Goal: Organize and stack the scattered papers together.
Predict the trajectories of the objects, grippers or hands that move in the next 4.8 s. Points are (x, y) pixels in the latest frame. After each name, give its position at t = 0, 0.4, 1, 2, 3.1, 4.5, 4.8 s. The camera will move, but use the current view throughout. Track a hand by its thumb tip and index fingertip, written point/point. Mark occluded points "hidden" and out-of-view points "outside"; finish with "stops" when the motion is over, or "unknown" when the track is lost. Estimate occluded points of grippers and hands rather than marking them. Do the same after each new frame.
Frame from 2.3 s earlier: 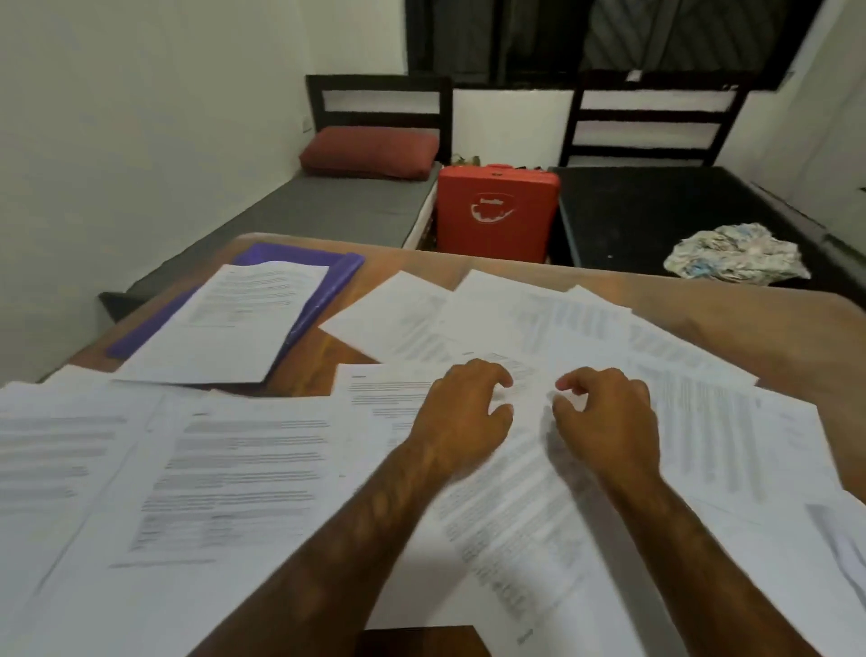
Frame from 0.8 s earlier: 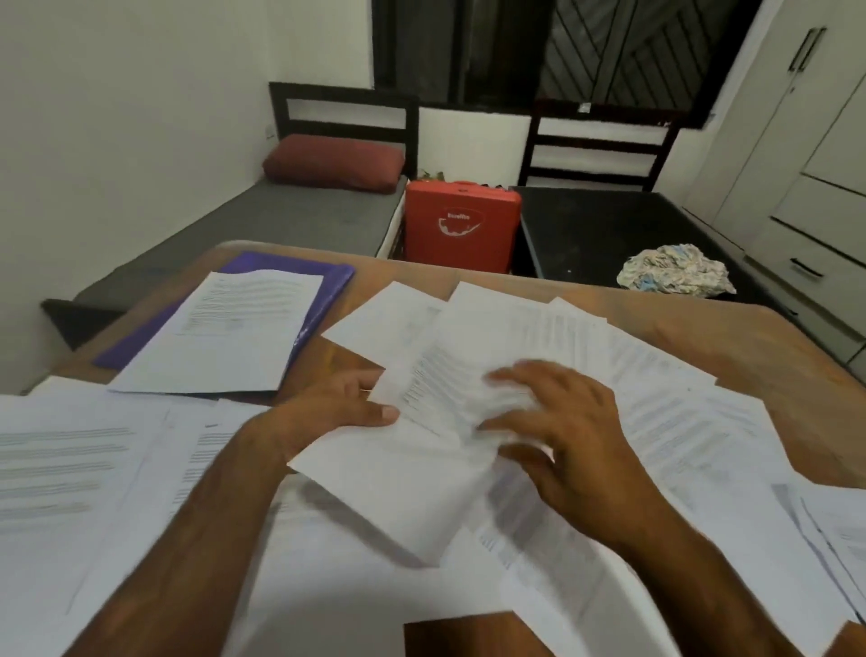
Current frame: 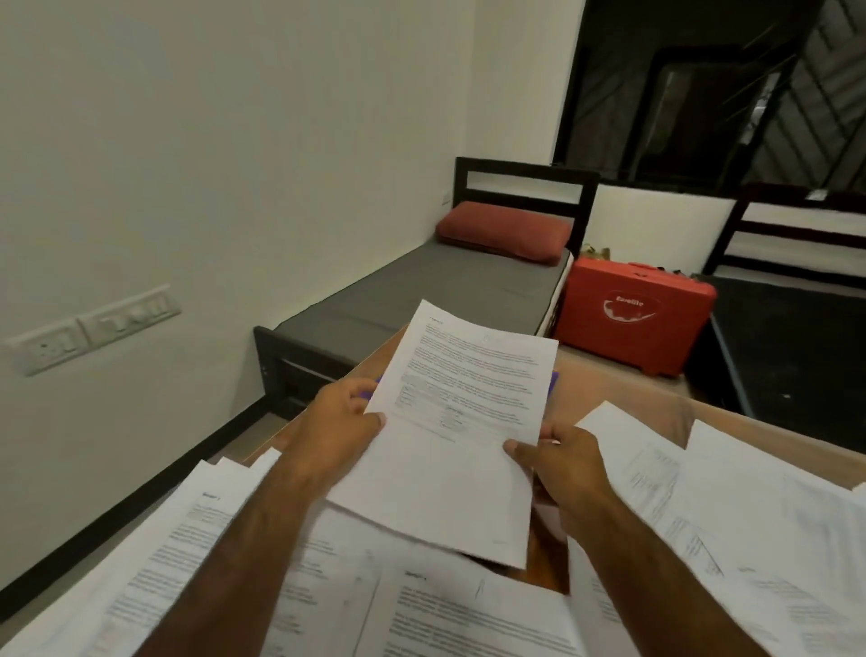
printed paper sheet: (453, 427) (437, 433) stops
printed paper sheet: outside outside outside (732, 588) (797, 542) hidden hidden
printed paper sheet: outside outside outside outside outside (502, 438) (450, 411)
left hand: (388, 419)/(387, 402) (506, 496)/(499, 474) outside/(630, 561) outside/(701, 565) outside (445, 400)/(435, 404) (371, 402)/(364, 412)
right hand: (508, 448)/(520, 439) (529, 448)/(554, 446) outside outside outside (574, 480)/(571, 448) (488, 425)/(498, 407)

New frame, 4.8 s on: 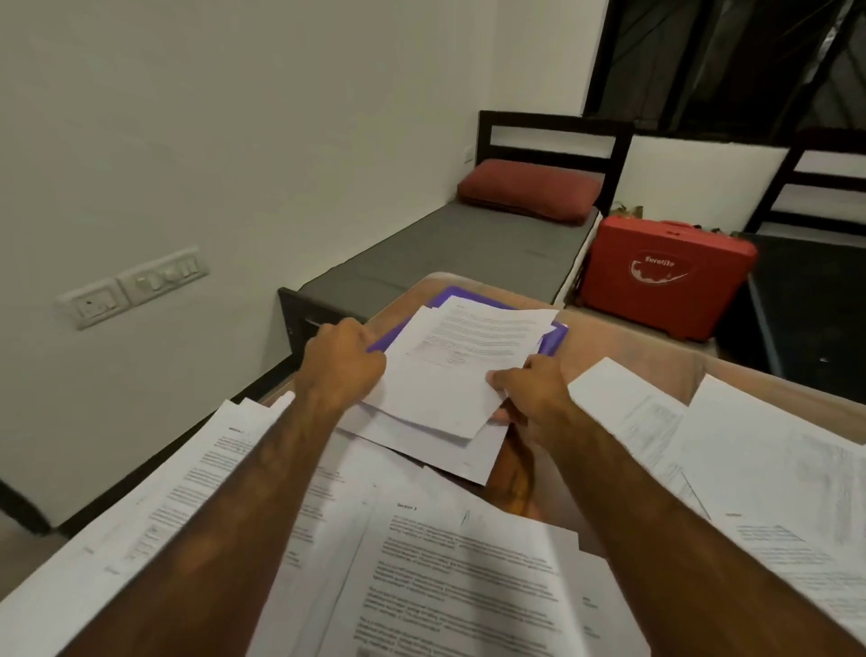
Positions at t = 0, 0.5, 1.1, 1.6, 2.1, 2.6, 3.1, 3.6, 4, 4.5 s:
printed paper sheet: (457, 363) (427, 353) stops
printed paper sheet: (778, 461) (778, 461) (778, 461) (778, 461) (778, 461) (818, 485) outside outside outside (565, 383)
left hand: (377, 348)/(369, 357) (575, 451)/(573, 444) outside outside outside (841, 560)/(824, 519) outside outside outside/(792, 430) (497, 371)/(501, 357)
right hand: (490, 373)/(501, 357) (623, 465)/(627, 456) outside outside outside outside outside outside outside (658, 427)/(653, 410)

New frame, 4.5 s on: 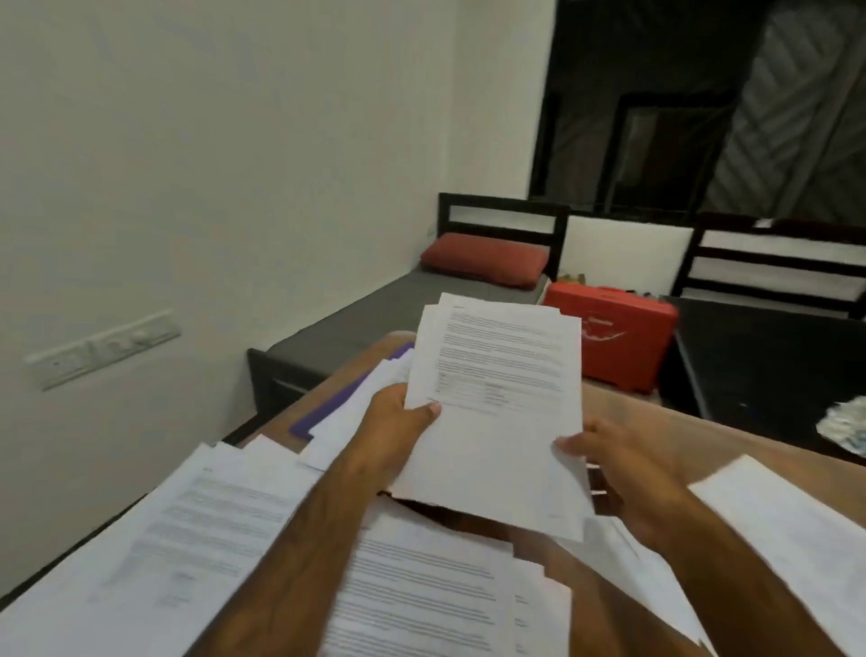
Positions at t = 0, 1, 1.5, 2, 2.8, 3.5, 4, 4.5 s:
printed paper sheet: (494, 413) (425, 410) (425, 410) (425, 410) (425, 410) (425, 410) (425, 410) hidden
printed paper sheet with title: (768, 634) (768, 634) outside outside outside outside (718, 550) (432, 434)
left hand: (437, 402)/(440, 392) (665, 557)/(667, 547) outside/(789, 627) outside (734, 609)/(678, 569) (667, 631)/(664, 597) (569, 505)/(574, 480) (376, 417)/(369, 404)
right hand: (557, 440)/(555, 427) (677, 570)/(679, 572) outside outside outside outside unknown

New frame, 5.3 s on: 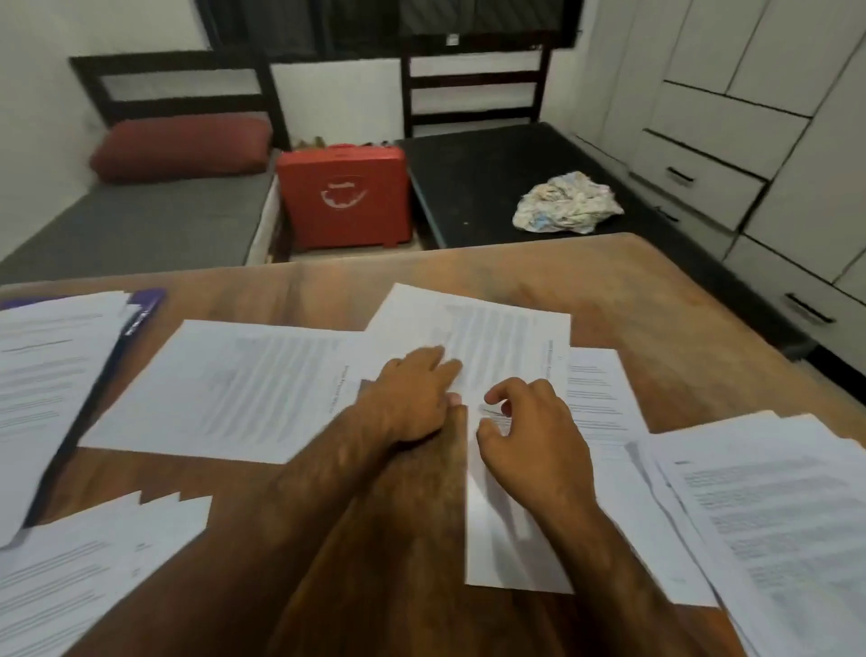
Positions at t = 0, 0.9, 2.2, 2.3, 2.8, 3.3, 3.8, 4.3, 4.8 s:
printed paper sheet with title: (474, 345) (569, 468) (851, 567) (851, 567) (851, 567) (851, 567) hidden hidden hidden
printed paper sheet: (589, 467) hidden (540, 445) (538, 422) (700, 460) (775, 571) hidden hidden hidden
printed paper sheet with title: (237, 390) (237, 390) (237, 390) (237, 390) (237, 390) (237, 390) (216, 414) (204, 395) outside
left hand: (459, 390)/(456, 355) (500, 388)/(449, 371) (485, 427)/(464, 419) (466, 419)/(456, 418) (644, 461)/(608, 443) (620, 474)/(592, 470) (272, 456)/(261, 445) outside/(23, 326) outside
right hand: (477, 411)/(487, 393) (644, 431)/(669, 387) (584, 432)/(609, 408) (583, 421)/(609, 402) (752, 458)/(799, 384) (733, 499)/(747, 447) (323, 505)/(331, 455) (216, 404)/(229, 398) outside

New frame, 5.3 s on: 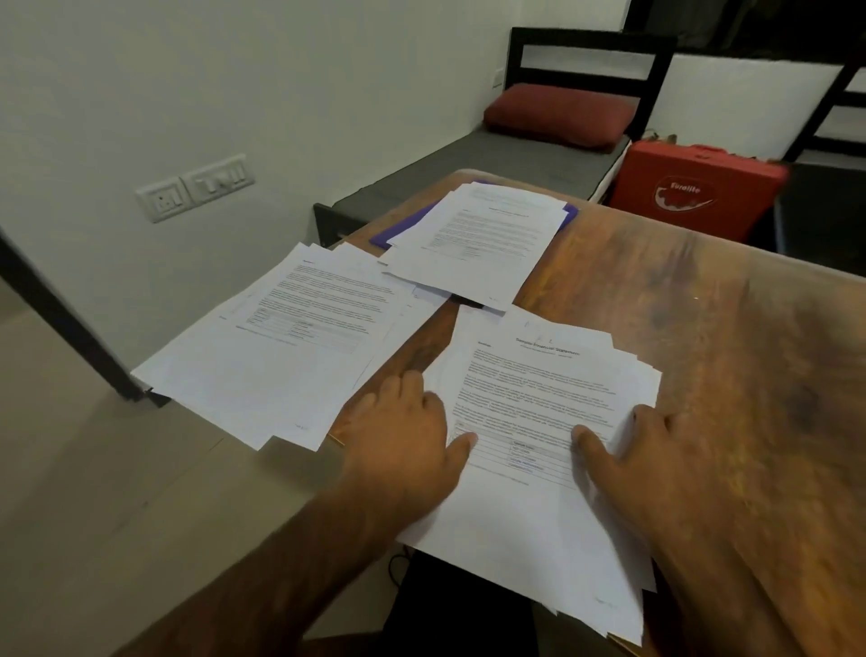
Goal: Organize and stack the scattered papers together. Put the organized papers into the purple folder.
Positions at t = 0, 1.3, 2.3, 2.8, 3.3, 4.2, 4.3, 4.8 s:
printed paper sheet with title: (528, 454) (723, 488) (860, 356) (719, 505) (709, 504) (697, 506) (698, 503) (702, 508)
stack of printed papers: (521, 461) (747, 497) (864, 361) (719, 510) (705, 511) (706, 487) (699, 487) (692, 494)
left hand: (474, 425)/(431, 400) (644, 425)/(659, 384) (733, 351)/(723, 322) (654, 440)/(636, 434) (700, 391)/(683, 359) (633, 386)/(651, 389) (631, 387)/(652, 393) (631, 381)/(651, 382)
right hand: (572, 426)/(624, 430) (747, 466)/(804, 454) outside/(864, 380) (828, 443)/(841, 440) (754, 425)/(803, 407) (794, 410)/(784, 402) (763, 429)/(783, 408) (786, 421)/(806, 376)

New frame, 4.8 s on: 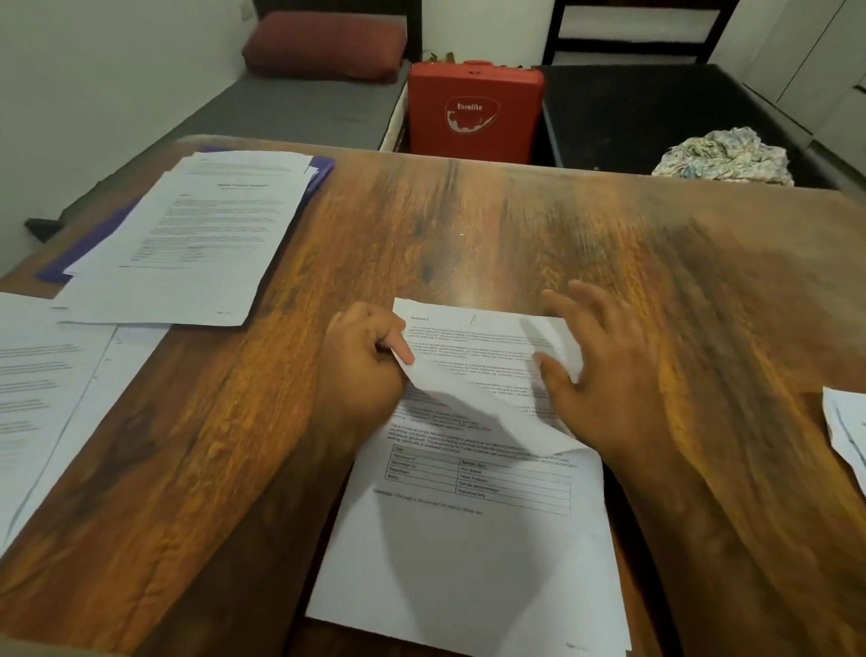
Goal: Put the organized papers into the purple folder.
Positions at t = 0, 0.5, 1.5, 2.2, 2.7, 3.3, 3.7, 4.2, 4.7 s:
printed paper sheet with title: (474, 488) (231, 509) (154, 506) stops
stack of printed papers: (476, 461) (476, 467) (468, 498) (471, 491) (473, 491) (475, 489) (479, 481) (485, 471) (486, 478)
left hand: (403, 358)/(408, 362) (264, 363)/(260, 336) (393, 358)/(412, 358) (401, 353)/(418, 334) (408, 354)/(409, 354) (429, 348)/(402, 350) (423, 353)/(413, 337) (428, 362)/(416, 356) (431, 360)/(420, 361)
right hand: (536, 353)/(544, 301) (507, 377)/(537, 322) (521, 380)/(541, 346) (515, 439)/(492, 391) (510, 373)/(503, 334) (541, 372)/(544, 334) (508, 402)/(512, 358) (563, 429)/(573, 432) (524, 372)/(512, 355)

